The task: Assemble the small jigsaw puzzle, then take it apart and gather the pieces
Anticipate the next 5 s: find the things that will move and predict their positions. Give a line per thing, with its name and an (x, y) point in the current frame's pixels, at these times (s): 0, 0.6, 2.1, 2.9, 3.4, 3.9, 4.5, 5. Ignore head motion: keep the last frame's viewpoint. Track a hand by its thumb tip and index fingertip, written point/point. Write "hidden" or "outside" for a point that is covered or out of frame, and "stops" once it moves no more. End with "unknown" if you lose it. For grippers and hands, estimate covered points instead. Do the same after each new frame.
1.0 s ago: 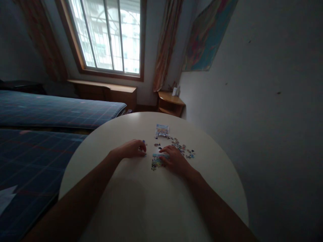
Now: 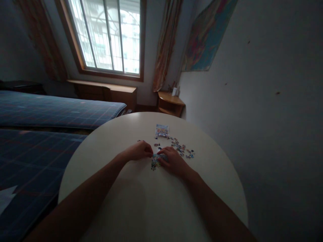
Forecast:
left hand: (151, 155)/(151, 156) (154, 156)/(153, 157) (148, 155)/(150, 147) (149, 154)/(149, 155) (149, 154)/(149, 157) (155, 155)/(150, 159) (153, 154)/(152, 157) (155, 154)/(153, 156)
right hand: (159, 159)/(158, 155) (159, 161)/(157, 157) (163, 159)/(160, 155) (155, 165)/(155, 153) stops

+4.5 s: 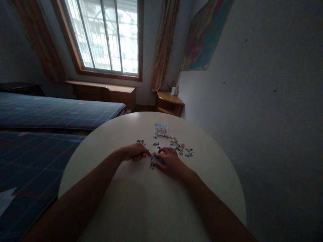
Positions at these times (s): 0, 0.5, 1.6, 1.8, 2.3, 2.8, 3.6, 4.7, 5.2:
small blue patterned jigsaw piece: (151, 156) (153, 155) (156, 152) (160, 148) (169, 146) (169, 155) (169, 156) hidden hidden
left hand: (152, 153)/(151, 157) (154, 153)/(152, 156) (160, 153)/(154, 156) (161, 151)/(158, 152) (163, 164)/(167, 161) (162, 166)/(168, 167) (162, 167)/(168, 167) (163, 167)/(168, 166) (163, 170)/(167, 166)
right hand: (154, 164)/(153, 154) (154, 164)/(153, 155) (159, 153)/(156, 152) (162, 152)/(158, 148) (171, 150)/(167, 148) (171, 158)/(170, 157) (169, 157)/(169, 154) (175, 149)/(178, 143) (175, 148)/(177, 142)

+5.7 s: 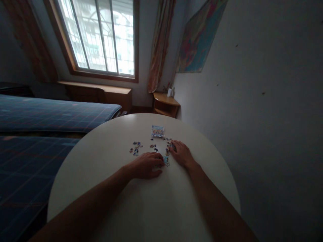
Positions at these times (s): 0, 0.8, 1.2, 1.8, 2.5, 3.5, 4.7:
left hand: (160, 172)/(164, 168) (161, 168)/(164, 166) (161, 169)/(165, 166) (160, 167)/(164, 167) (132, 145)/(132, 145) (131, 148)/(130, 150) (138, 150)/(137, 148)
right hand: (170, 147)/(170, 141) (190, 148)/(190, 147) (190, 151)/(191, 150) (186, 148)/(186, 149) (182, 149)/(182, 148) (173, 152)/(170, 150) (173, 150)/(171, 149)

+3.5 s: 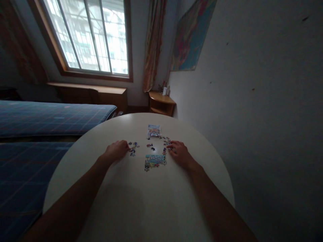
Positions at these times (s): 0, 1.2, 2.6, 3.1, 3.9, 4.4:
left hand: (128, 148)/(126, 151) (135, 150)/(134, 148) (126, 144)/(127, 144) (127, 142)/(127, 143) (134, 147)/(133, 146) (137, 145)/(138, 143)

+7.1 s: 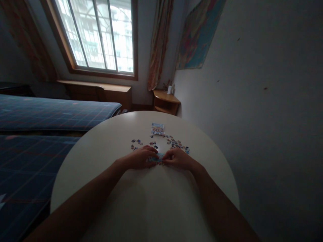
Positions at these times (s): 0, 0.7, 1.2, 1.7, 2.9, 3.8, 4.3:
left hand: (156, 164)/(160, 160) (156, 165)/(160, 160) (155, 164)/(159, 160) (156, 164)/(159, 161) (156, 164)/(159, 161) (151, 146)/(154, 145) (147, 144)/(149, 144)
right hand: (164, 162)/(162, 162) (162, 163)/(162, 163) (162, 163)/(162, 163) (163, 165)/(164, 161) (164, 165)/(162, 165) (166, 156)/(164, 156) (167, 155)/(165, 155)

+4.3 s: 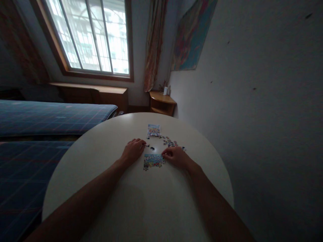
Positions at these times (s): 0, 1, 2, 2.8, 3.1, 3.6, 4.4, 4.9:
right hand: (164, 156)/(162, 156) (166, 148)/(165, 143) (161, 144)/(162, 139) (165, 145)/(164, 139) (171, 148)/(168, 144) (168, 152)/(166, 150) (171, 154)/(171, 149) (170, 154)/(170, 152)

